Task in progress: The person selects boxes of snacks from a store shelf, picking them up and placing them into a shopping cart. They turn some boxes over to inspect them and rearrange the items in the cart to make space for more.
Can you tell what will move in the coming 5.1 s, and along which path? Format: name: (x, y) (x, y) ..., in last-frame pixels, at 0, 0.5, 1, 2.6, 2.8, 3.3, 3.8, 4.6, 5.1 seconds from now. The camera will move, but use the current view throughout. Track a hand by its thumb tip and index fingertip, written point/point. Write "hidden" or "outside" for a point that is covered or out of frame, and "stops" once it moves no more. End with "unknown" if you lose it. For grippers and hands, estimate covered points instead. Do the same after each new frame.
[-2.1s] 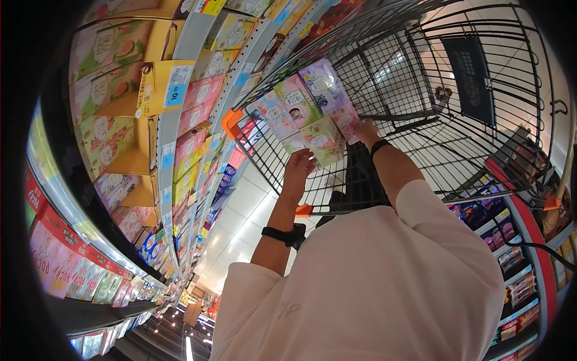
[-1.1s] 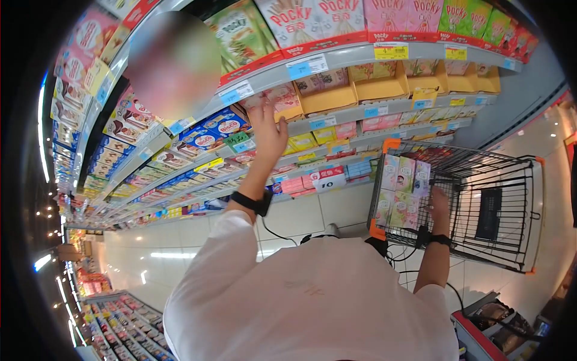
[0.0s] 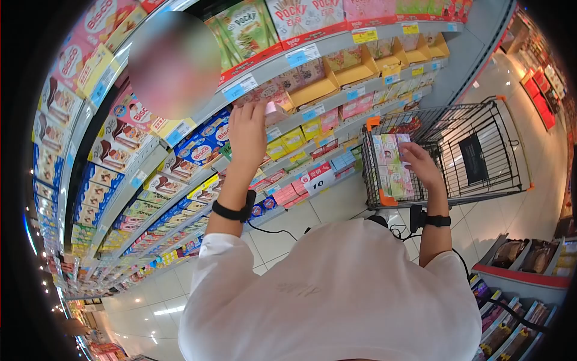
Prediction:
pale pink floral snack box: (266, 112) (383, 149) (424, 176) (408, 180) (408, 180) (408, 180) (408, 180) hidden hidden
pale pink floral snack box: hidden hidden hidden hidden hidden (258, 96) (289, 97) (432, 169) (420, 170)
left hand: (262, 118)/(267, 102) (373, 131)/(371, 122) (413, 169)/(408, 164) (363, 133)/(362, 126) (322, 109)/(316, 97) (264, 97)/(259, 93) (281, 109)/(283, 96) (423, 175)/(411, 170) (417, 178)/(412, 178)
right hand: (404, 151)/(400, 148) (405, 161)/(398, 153) (435, 178)/(432, 182) (418, 188)/(412, 178) (424, 181)/(423, 170) (430, 161)/(428, 157) (420, 150)/(415, 147) (429, 179)/(427, 178) (413, 184)/(412, 184)

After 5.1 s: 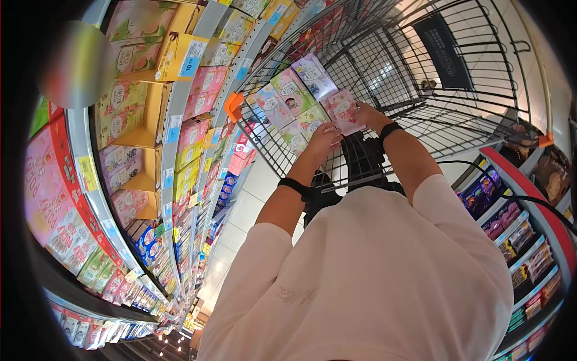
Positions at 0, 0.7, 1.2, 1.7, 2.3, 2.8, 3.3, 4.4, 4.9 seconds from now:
pale pink floral snack box: hidden hidden hidden (132, 217) (136, 223) (125, 189) (128, 184) (259, 192) (348, 124)
left hand: (339, 131)/(335, 125) (256, 151)/(256, 142) (154, 206)/(146, 200) (131, 207)/(124, 206) (141, 226)/(135, 224) (134, 195)/(128, 191) (127, 180)/(131, 182) (236, 201)/(225, 193) (331, 137)/(324, 118)
right hand: (349, 116)/(351, 110) (337, 117)/(341, 111) (351, 79)/(358, 74) (279, 172)/(280, 153) (252, 207)/(248, 195) (287, 197)/(284, 187) (328, 206)/(325, 188) (299, 195)/(284, 172) (355, 130)/(359, 118)

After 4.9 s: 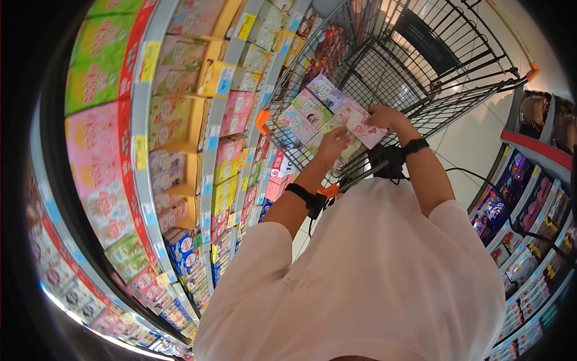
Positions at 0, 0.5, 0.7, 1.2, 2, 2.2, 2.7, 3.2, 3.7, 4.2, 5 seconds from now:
pale pink floral snack box: (360, 123) (356, 122) (354, 125) (357, 121) (351, 131) (351, 131) (351, 131) hidden hidden hidden hidden
pale pink floral snack box: hidden hidden hidden hidden (173, 215) (172, 227) (276, 216) (354, 143) (355, 124) (354, 122) (351, 130)
left hand: (347, 135)/(339, 123) (365, 134)/(364, 133) (351, 132)/(351, 131) (201, 190)/(196, 181) (177, 222)/(177, 222) (175, 236)/(169, 231) (260, 227)/(252, 221) (335, 150)/(329, 137) (361, 164)/(359, 158) (343, 179)/(342, 171) (423, 215)/(419, 213)
right hand: (366, 125)/(368, 116) (361, 124)/(365, 119) (358, 124)/(366, 114) (354, 116)/(368, 107) (335, 162)/(338, 150) (332, 163)/(331, 153) (302, 216)/(292, 200) (365, 146)/(366, 140) (357, 128)/(366, 126) (347, 126)/(349, 121) (402, 149)/(400, 134)

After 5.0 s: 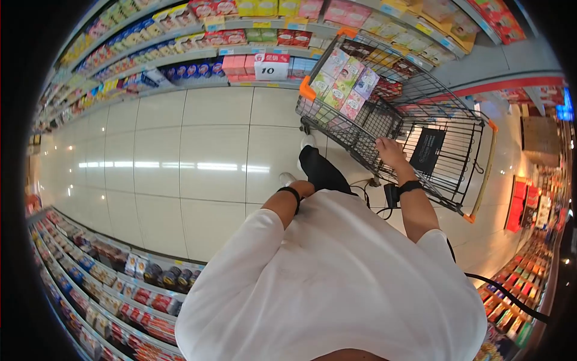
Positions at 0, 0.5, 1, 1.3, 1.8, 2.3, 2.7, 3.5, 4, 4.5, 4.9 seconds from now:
bright pink snack box: hidden (311, 7) (311, 7) (311, 7) (311, 7) (311, 7) (311, 7) (314, 7) (313, 7) (306, 16) (327, 41)
left hand: (314, 202)/(308, 199) (308, 202)/(306, 198) (309, 201)/(306, 195) (308, 194)/(305, 191) (293, 113)/(291, 115) (300, 32)/(299, 29) (304, 15)/(305, 3) (304, 3)/outside (303, 6)/(309, 1) (293, 14)/(303, 8) (310, 32)/(312, 25)
right hand: (378, 141)/(380, 139) (376, 140)/(380, 138) (378, 139)/(380, 138) (377, 141)/(378, 140) (376, 135)/(375, 135) (396, 85)/(393, 80) (420, 105)/(421, 101) (388, 126)/(392, 125) (380, 130)/(382, 129) (394, 119)/(395, 113) (387, 110)/(384, 104)

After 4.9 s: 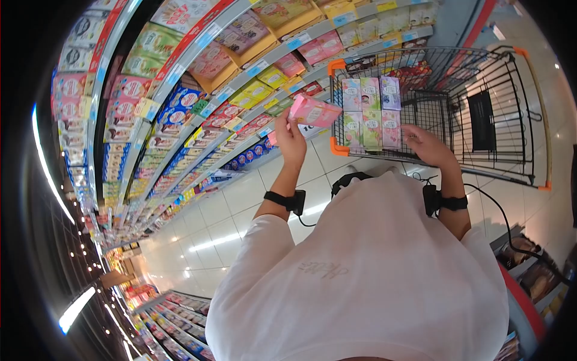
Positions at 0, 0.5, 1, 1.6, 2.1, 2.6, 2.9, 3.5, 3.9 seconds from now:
bright pink snack box: (314, 112) (352, 126) (357, 144) (340, 138) (315, 123) (300, 117) (302, 117) (287, 85) (291, 68)
left hand: (294, 119)/(290, 110) (329, 126)/(326, 117) (334, 123)/(339, 117) (316, 116)/(319, 108) (304, 133)/(309, 124) (287, 126)/(295, 118) (289, 126)/(297, 118) (286, 97)/(283, 87) (287, 79)/(285, 71)
right hand: (404, 139)/(402, 129) (407, 144)/(401, 132) (387, 141)/(382, 131) (347, 134)/(349, 131) (324, 117)/(329, 115) (312, 115)/(316, 111) (313, 116)/(317, 112) (330, 131)/(334, 125) (353, 142)/(356, 137)

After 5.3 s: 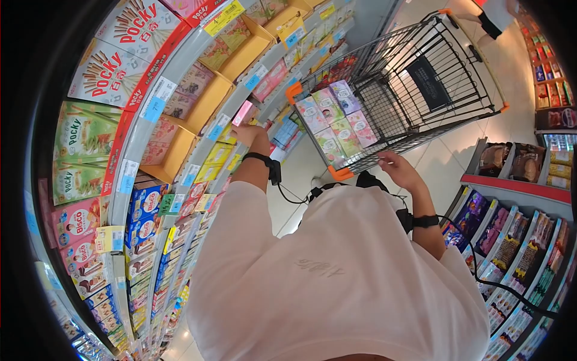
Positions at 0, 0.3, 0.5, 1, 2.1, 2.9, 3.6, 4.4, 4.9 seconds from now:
yellow and white snack box: hidden hidden hidden hidden (311, 41) (396, 77) (361, 95) (355, 97) (378, 78)
left hand: (244, 125)/(233, 123) (245, 121)/(236, 124) (256, 134)/(250, 128) (253, 111)/(256, 110) (313, 42)/(308, 33) (390, 66)/(384, 59) (334, 67)/(324, 58) (325, 64)/(315, 58) (304, 45)/(293, 39)
right hand: (380, 163)/(379, 156) (376, 163)/(374, 156) (375, 163)/(373, 156) (384, 145)/(380, 138) (447, 112)/(447, 112) (406, 80)/(397, 75) (367, 96)/(366, 95) (362, 100)/(359, 95) (399, 76)/(394, 75)

